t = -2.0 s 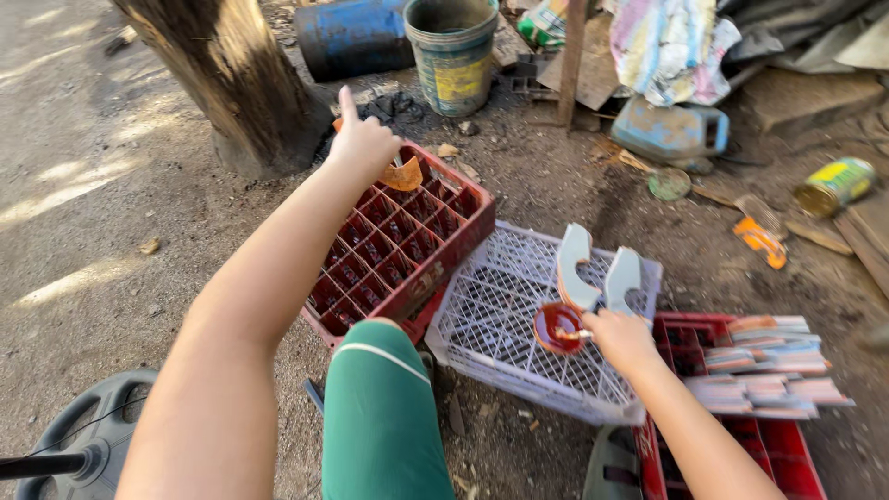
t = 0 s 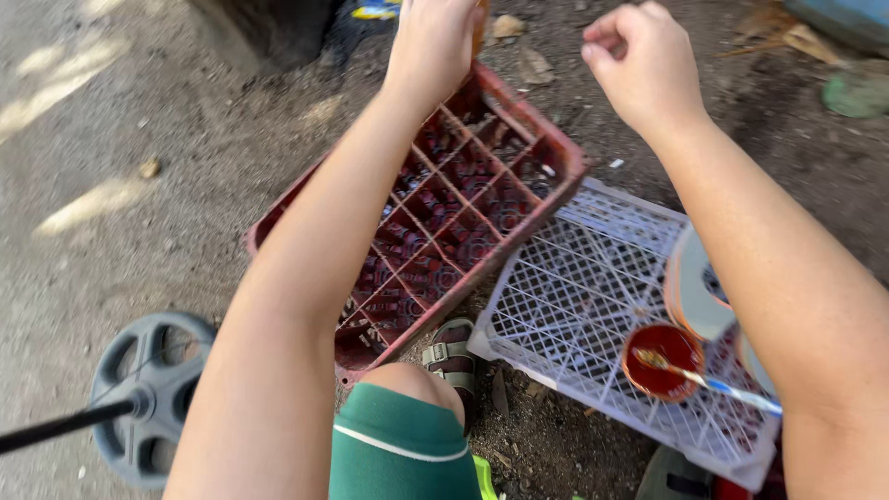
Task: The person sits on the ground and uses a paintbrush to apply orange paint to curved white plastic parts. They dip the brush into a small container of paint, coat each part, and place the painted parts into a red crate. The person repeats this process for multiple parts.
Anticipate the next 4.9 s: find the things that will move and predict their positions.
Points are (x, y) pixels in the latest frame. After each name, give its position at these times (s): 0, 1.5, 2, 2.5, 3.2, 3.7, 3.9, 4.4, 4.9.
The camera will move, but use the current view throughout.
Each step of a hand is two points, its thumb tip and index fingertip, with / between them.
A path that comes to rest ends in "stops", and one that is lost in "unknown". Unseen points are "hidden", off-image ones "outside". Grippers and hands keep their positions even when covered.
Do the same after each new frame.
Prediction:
orange curved part: (479, 28) (336, 118) stops
pale gray curved part: (694, 285) (517, 202) (473, 274) (455, 282) (442, 283) (428, 280) (420, 279) (458, 255) (549, 272)
orange and gray curved part: hidden hidden (461, 278) (439, 284) (449, 278) (444, 289) (440, 294) (451, 308) (451, 308)
left hand: (469, 31)/(484, 7) (477, 239)/(475, 230) (444, 281)/(443, 276) (439, 287)/(443, 284) (425, 291)/(417, 284) (440, 292)/(434, 292) (424, 284)/(417, 285) (453, 268)/(449, 256) (527, 304)/(531, 259)
right hand: (591, 55)/(594, 41) (519, 205)/(514, 210) (470, 297)/(468, 300) (451, 303)/(455, 303) (449, 282)/(460, 291) (448, 292)/(462, 294) (451, 299)/(466, 298) (474, 322)/(484, 273) (593, 256)/(561, 258)

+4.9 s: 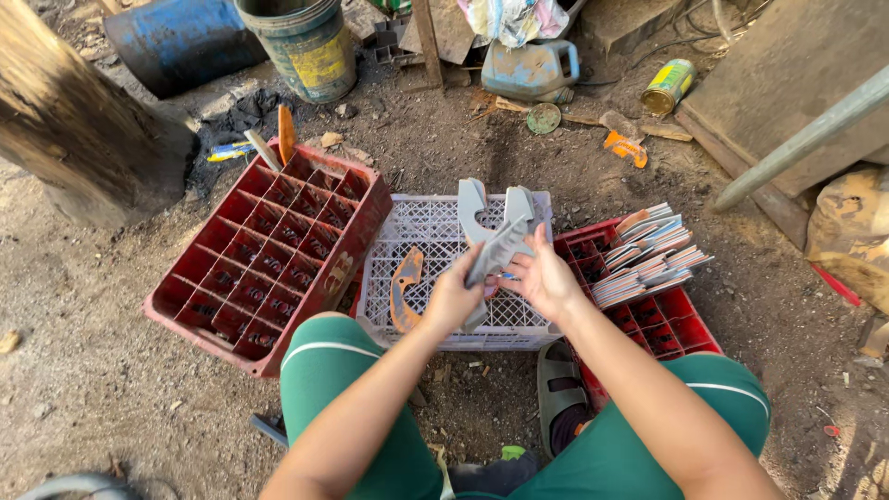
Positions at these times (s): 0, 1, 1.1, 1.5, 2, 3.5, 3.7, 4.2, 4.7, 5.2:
blue and white brush: (512, 273) (512, 273) (512, 273) (512, 273) (512, 273) (512, 273) (504, 278) (506, 271) (531, 223) (519, 263)
pale gray curved part: (496, 253) (532, 259) (530, 260) (528, 265) (488, 244) (489, 254) (467, 247) (463, 248) (442, 245) (448, 251)
left hand: (481, 286)/(481, 244) (514, 304)/(515, 268) (514, 305)/(514, 268) (509, 312)/(505, 274) (473, 287)/(469, 260) (472, 298)/(465, 272) (454, 289)/(446, 265) (450, 290)/(440, 267) (436, 285)/(424, 266) (438, 288)/(427, 272)
right hand: (534, 235)/(508, 241) (554, 220)/(529, 229) (551, 222)/(529, 231) (552, 222)/(535, 236) (533, 231)/(531, 232) (536, 227)/(527, 233) (514, 281)/(517, 267) (520, 275)/(516, 267) (544, 250)/(545, 238) (535, 270)/(537, 262)

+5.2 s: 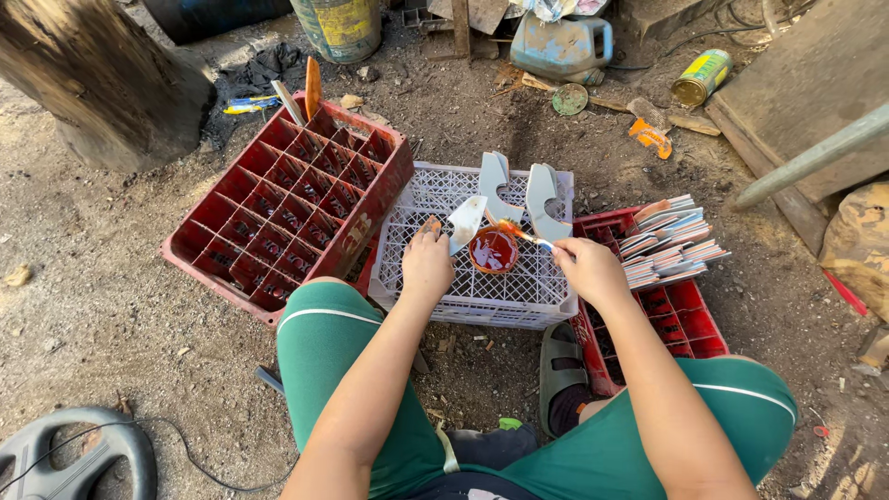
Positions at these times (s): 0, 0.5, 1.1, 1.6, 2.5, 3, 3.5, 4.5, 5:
blue and white brush: (539, 240) (549, 240) (567, 208) (543, 231) (554, 238) (558, 229) (525, 246) (547, 242) (539, 241)
pale gray curved part: (465, 224) (490, 228) (478, 230) (492, 227) (488, 221) (477, 219) (500, 233) (496, 233) (495, 241)
left hand: (452, 260)/(443, 244) (466, 266)/(466, 237) (452, 263)/(451, 251) (459, 266)/(467, 236) (459, 261)/(461, 236) (446, 253)/(448, 233) (463, 264)/(471, 237) (469, 258)/(468, 224) (461, 264)/(462, 218)
right hand: (554, 248)/(557, 241) (545, 252)/(549, 243) (582, 229)/(580, 214) (546, 246)/(544, 230) (560, 252)/(553, 246) (564, 245)/(562, 231) (540, 253)/(541, 245) (551, 254)/(548, 240) (546, 254)/(538, 239)

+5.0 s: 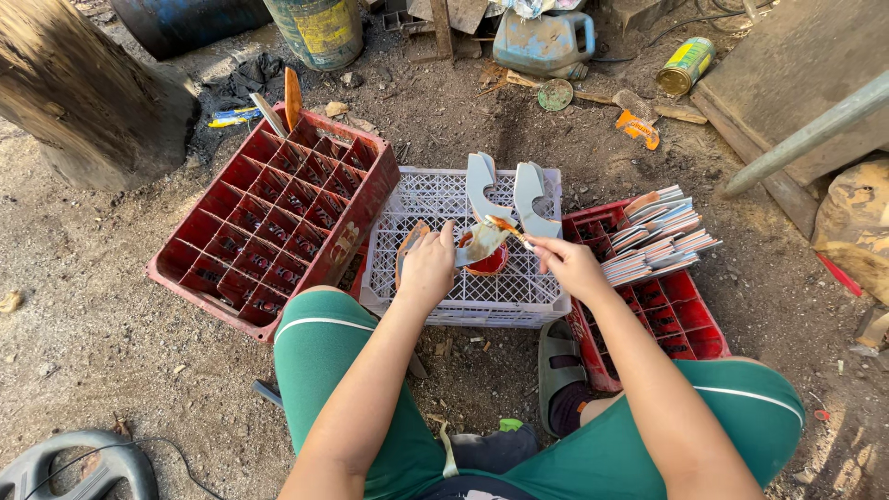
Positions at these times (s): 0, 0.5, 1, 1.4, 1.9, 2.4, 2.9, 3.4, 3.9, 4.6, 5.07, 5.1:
blue and white brush: (525, 240) (520, 244) (525, 241) (502, 257) (528, 249) (516, 224) (511, 232) (517, 227) (524, 225) (554, 212) (513, 240) (519, 231)
pale gray curved part: (482, 242) (486, 249) (480, 233) (475, 219) (483, 220) (462, 223) (471, 228) (474, 231) (468, 225) (472, 225) (464, 218) (464, 219)
left hand: (450, 267)/(448, 221) (454, 273)/(455, 223) (459, 269)/(444, 219) (453, 256)/(440, 217) (455, 256)/(451, 228) (445, 232)/(463, 235) (451, 234)/(473, 241) (454, 235)/(473, 241) (445, 231)/(469, 240) (445, 230)/(472, 241) (439, 226)/(464, 232) (439, 226)/(463, 231)
right hand: (534, 253)/(526, 238) (535, 257)/(527, 243) (538, 255)/(529, 241) (516, 270)/(509, 254) (542, 255)/(531, 248) (533, 241)/(526, 227) (521, 246)/(521, 233) (526, 244)/(524, 230) (533, 242)/(533, 227) (559, 225)/(561, 209) (526, 251)/(525, 237) (530, 248)/(529, 234)

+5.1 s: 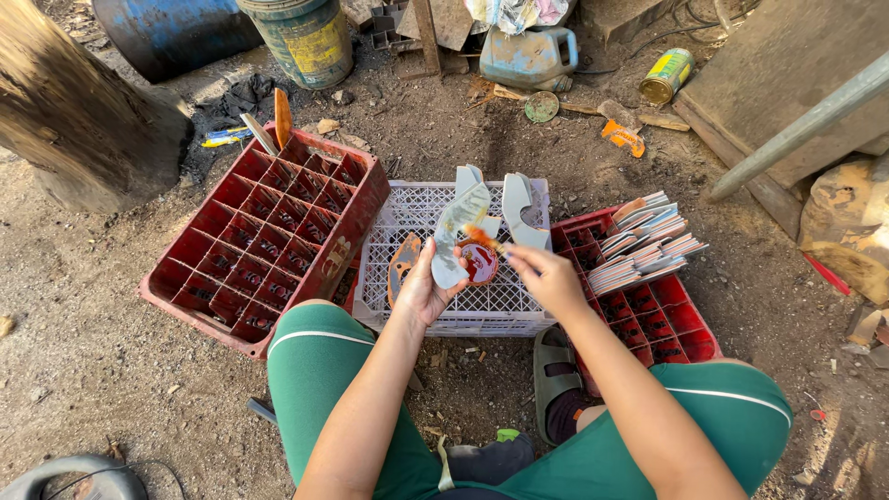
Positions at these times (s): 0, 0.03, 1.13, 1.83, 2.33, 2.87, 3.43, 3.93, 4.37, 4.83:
blue and white brush: (500, 249) (505, 239) (500, 235) (496, 249) (513, 232) (518, 225) (538, 218) (536, 220) (535, 223) (517, 246)
left hand: (427, 238)/(452, 243) (427, 238)/(451, 241) (438, 240)/(460, 248) (433, 240)/(460, 251) (434, 241)/(464, 251) (425, 238)/(457, 246) (427, 238)/(459, 248) (429, 239)/(461, 249) (433, 241)/(460, 251) (447, 251)/(467, 236)
right hand: (513, 258)/(512, 245) (517, 255)/(515, 242) (508, 254)/(504, 240) (507, 263)/(503, 248) (519, 249)/(517, 236) (529, 242)/(521, 232) (539, 237)/(537, 224) (540, 233)/(540, 221) (541, 238)/(543, 228) (499, 261)/(494, 274)

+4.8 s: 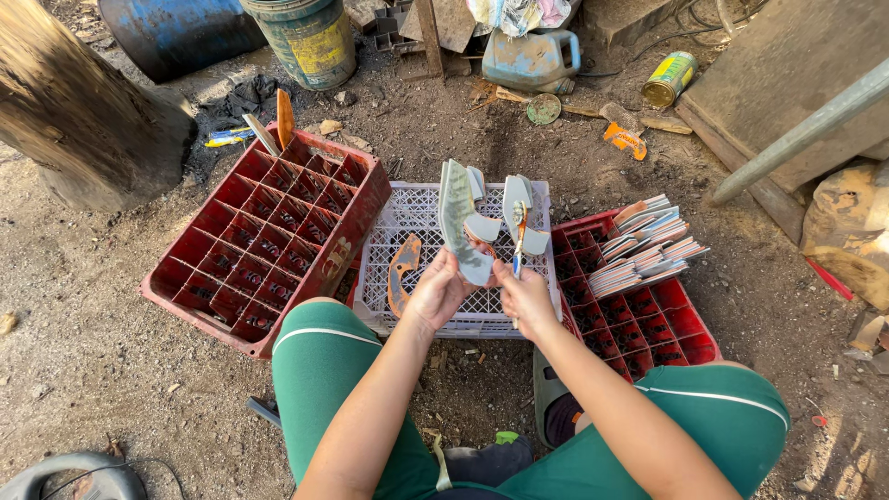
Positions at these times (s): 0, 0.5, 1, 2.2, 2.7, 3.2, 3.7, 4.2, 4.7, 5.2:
blue and white brush: (520, 250) (544, 227) (492, 261) (527, 254) (541, 232) (527, 242) (523, 232) (531, 230) (522, 253) (507, 259)
pale gray curved part: (456, 222) (466, 233) (472, 235) (454, 232) (500, 267) (496, 279) (494, 267) (496, 267) (471, 241) (456, 235)
left hand: (450, 254)/(470, 240) (439, 245)/(471, 250) (447, 247)/(470, 250) (463, 260)/(474, 244) (454, 279)/(481, 232) (458, 286)/(478, 261) (454, 290)/(465, 257) (457, 288)/(470, 260) (441, 277)/(438, 258) (434, 269)/(432, 253)
right hand: (501, 265)/(497, 277) (539, 239)/(542, 217) (495, 273)/(493, 255) (504, 266)/(501, 270) (528, 260)/(531, 256) (525, 263)/(525, 264) (519, 253)/(518, 256) (523, 248)/(524, 256) (528, 264)/(529, 260) (516, 270)/(516, 259)

